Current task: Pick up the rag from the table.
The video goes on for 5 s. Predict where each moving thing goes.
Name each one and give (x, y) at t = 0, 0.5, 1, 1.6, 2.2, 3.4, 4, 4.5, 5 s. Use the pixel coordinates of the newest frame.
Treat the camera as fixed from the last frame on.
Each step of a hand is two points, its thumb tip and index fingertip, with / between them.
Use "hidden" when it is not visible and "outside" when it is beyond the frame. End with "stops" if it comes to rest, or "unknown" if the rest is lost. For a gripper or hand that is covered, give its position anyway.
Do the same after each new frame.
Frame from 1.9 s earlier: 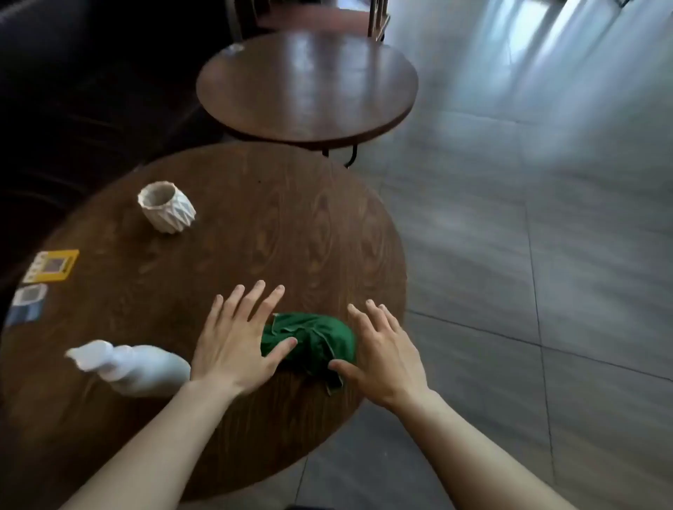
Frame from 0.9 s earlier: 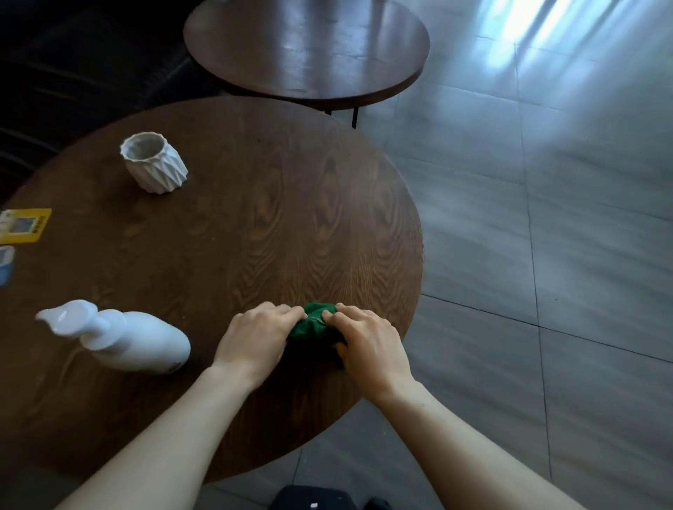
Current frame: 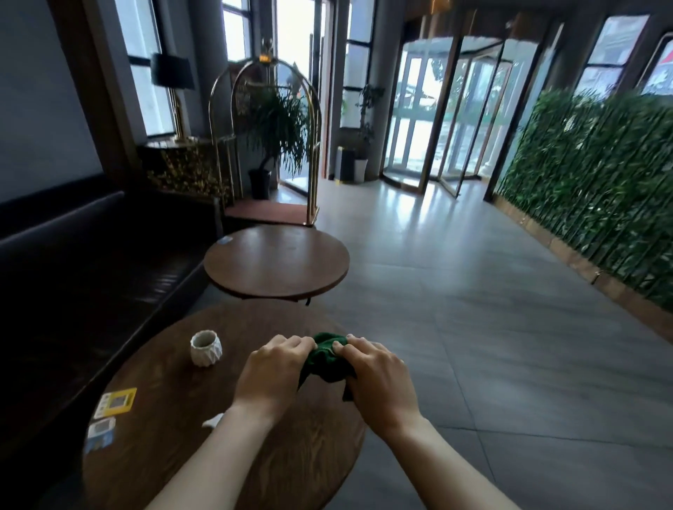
green rag: (326, 358) (409, 356) (521, 460) outside outside outside outside outside outside
left hand: (311, 359)/(313, 346) (382, 350)/(383, 334) (453, 450)/(462, 425) outside outside outside outside outside outside
right hand: (344, 373)/(333, 341) (422, 374)/(406, 316) (525, 462)/(501, 394) outside outside outside outside outside outside

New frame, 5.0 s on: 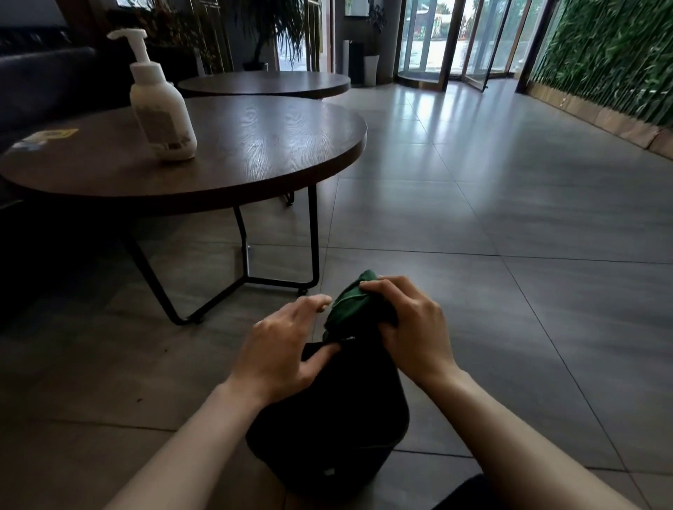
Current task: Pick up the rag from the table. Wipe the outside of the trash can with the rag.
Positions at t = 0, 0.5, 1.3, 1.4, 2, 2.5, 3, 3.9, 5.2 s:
green rag: (359, 308) (401, 320) (386, 357) (378, 371) (312, 378) (332, 418) (327, 445) (341, 383) (335, 370)
left hand: (338, 348)/(331, 301) (297, 509)/(311, 465) (290, 373)/(299, 341) (293, 380)/(298, 337) (288, 377)/(304, 327) (286, 381)/(305, 331) (289, 383)/(309, 334) (291, 383)/(311, 333) (285, 394)/(311, 335)
right hand: (381, 317)/(364, 286) (419, 331)/(406, 296) (413, 373)/(390, 335) (405, 389)/(379, 351) (318, 402)/(306, 373) (323, 447)/(309, 430) (311, 469)/(296, 458) (337, 411)/(322, 388) (331, 392)/(320, 362)

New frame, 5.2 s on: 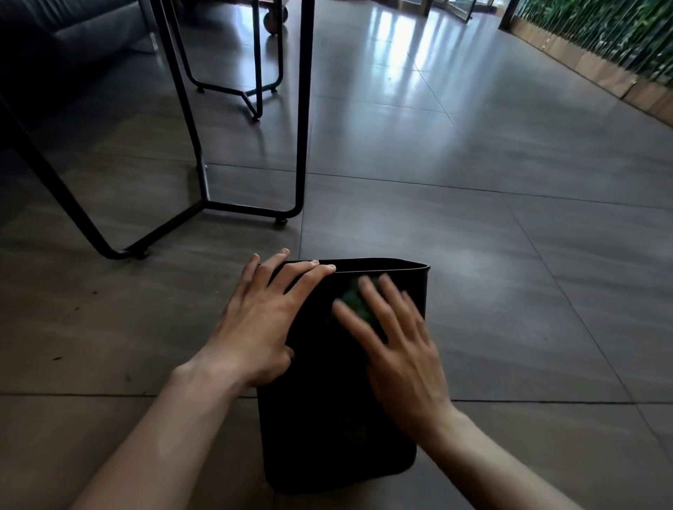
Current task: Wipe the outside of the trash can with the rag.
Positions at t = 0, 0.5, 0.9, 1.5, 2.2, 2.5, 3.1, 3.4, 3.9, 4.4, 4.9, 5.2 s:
green rag: (366, 308) (366, 382) (356, 415) (362, 435) (383, 332) (376, 401) (372, 418) (391, 283) (395, 284) (381, 292) (431, 382) (492, 312)
black trash can: (340, 373) (342, 375) (343, 375) (344, 375) (343, 374) (344, 373) (345, 375) (345, 375) (347, 374) (346, 373) (344, 376) (330, 391)
left hand: (289, 344)/(333, 257) (288, 349)/(333, 263) (287, 351)/(333, 265) (288, 346)/(335, 262) (290, 340)/(334, 262) (292, 341)/(335, 262) (294, 342)/(337, 262) (292, 342)/(336, 264) (293, 341)/(340, 264) (292, 338)/(339, 263) (292, 342)/(335, 266) (270, 342)/(298, 287)
right hand: (359, 339)/(345, 297) (358, 406)/(328, 393) (343, 446)/(315, 436) (347, 473)/(322, 467) (317, 386)/(333, 324) (358, 435)/(320, 424) (354, 446)/(335, 431) (376, 311)/(360, 285) (382, 310)/(370, 278) (366, 322)/(351, 293) (430, 363)/(417, 335) (456, 268)/(469, 261)

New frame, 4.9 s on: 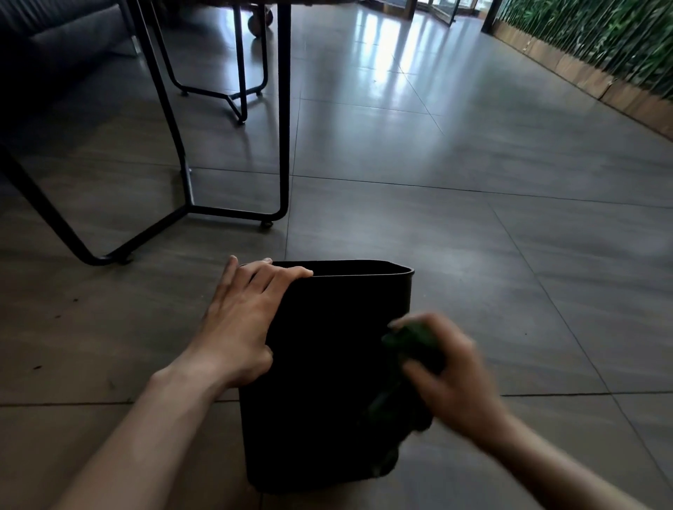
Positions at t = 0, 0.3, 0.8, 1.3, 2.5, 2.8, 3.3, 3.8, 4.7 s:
green rag: (405, 379) (463, 309) (451, 368) (461, 331) (369, 387) (380, 268) (362, 345) (349, 377) (362, 320)
black trash can: (322, 375) (308, 391) (293, 401) (345, 385) (345, 360) (352, 366) (354, 366) (352, 366) (353, 374)
left hand: (271, 344)/(311, 268) (249, 344)/(275, 289) (226, 335)/(245, 289) (278, 266)/(278, 211) (323, 308)/(322, 237) (321, 308)/(329, 240) (313, 278)/(335, 243) (312, 264)/(330, 244) (305, 275)/(328, 250)
right hand: (405, 361)/(391, 333) (428, 268)/(442, 261) (396, 357)/(390, 338) (371, 282)/(380, 271) (363, 442)/(330, 437) (359, 298)/(355, 257) (349, 381)/(330, 347) (333, 411)/(307, 388) (322, 359)/(318, 311)

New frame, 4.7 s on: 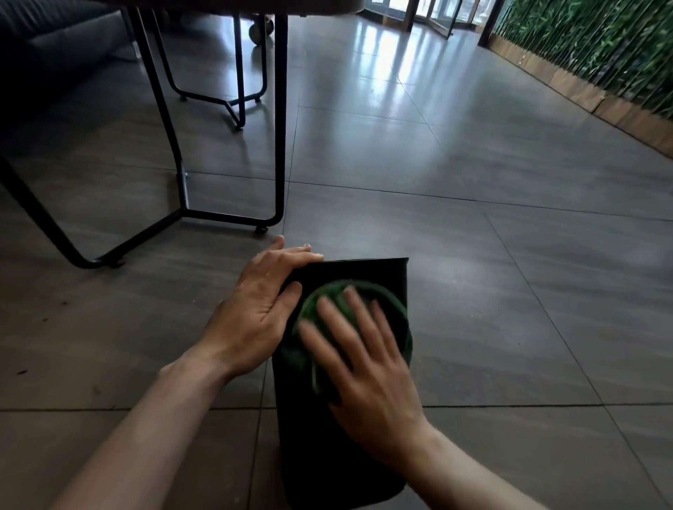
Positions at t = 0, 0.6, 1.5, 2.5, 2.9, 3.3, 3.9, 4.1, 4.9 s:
green rag: (352, 328) (355, 358) (431, 373) (401, 315) (351, 293) (321, 283) (316, 369) (319, 420) (324, 361)
black trash can: (342, 383) (346, 390) (340, 387) (284, 391) (296, 393) (281, 394) (282, 384) stops
left hand: (295, 281)/(319, 256) (305, 284)/(329, 260) (297, 286)/(319, 263) (219, 275)/(244, 252) (305, 314)/(314, 265) (252, 335)/(280, 280) (251, 319)/(271, 267) stops
right hand: (311, 366)/(308, 318) (316, 394)/(296, 356) (461, 373)/(429, 343) (374, 326)/(372, 309) (329, 301)/(338, 284) (325, 299)/(328, 270) (258, 442)/(255, 364) (271, 457)/(255, 448) (250, 417)/(267, 359)

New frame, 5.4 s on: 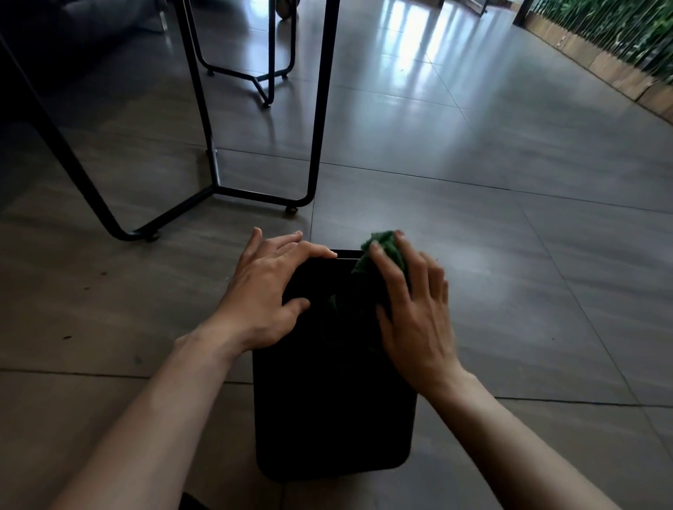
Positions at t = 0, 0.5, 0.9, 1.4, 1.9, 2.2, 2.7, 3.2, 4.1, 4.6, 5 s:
green rag: (376, 273) (352, 392) (358, 353) (395, 268) (383, 280) (363, 418) (368, 395) (367, 401) (446, 376) (503, 364) (475, 350)
black trash can: (335, 366) (340, 367) (338, 369) (341, 375) (341, 378) (343, 379) (343, 378) (343, 381) (349, 387) (344, 396) (335, 392)
left hand: (307, 300)/(335, 249) (309, 299)/(337, 250) (303, 299)/(334, 251) (312, 304)/(340, 255) (313, 305)/(340, 256) (313, 307)/(341, 259) (313, 309)/(343, 259) (314, 308)/(346, 261) (316, 312)/(348, 267) (295, 319)/(333, 289) (278, 309)/(304, 287)
right hand: (378, 293)/(382, 244) (341, 414)/(320, 391) (310, 380)/(296, 348) (384, 299)/(385, 256) (386, 315)/(384, 273) (326, 453)/(298, 430) (327, 423)/(303, 398) (319, 425)/(299, 400) (469, 387)/(442, 351) (493, 362)/(465, 312) (452, 346)/(443, 321)

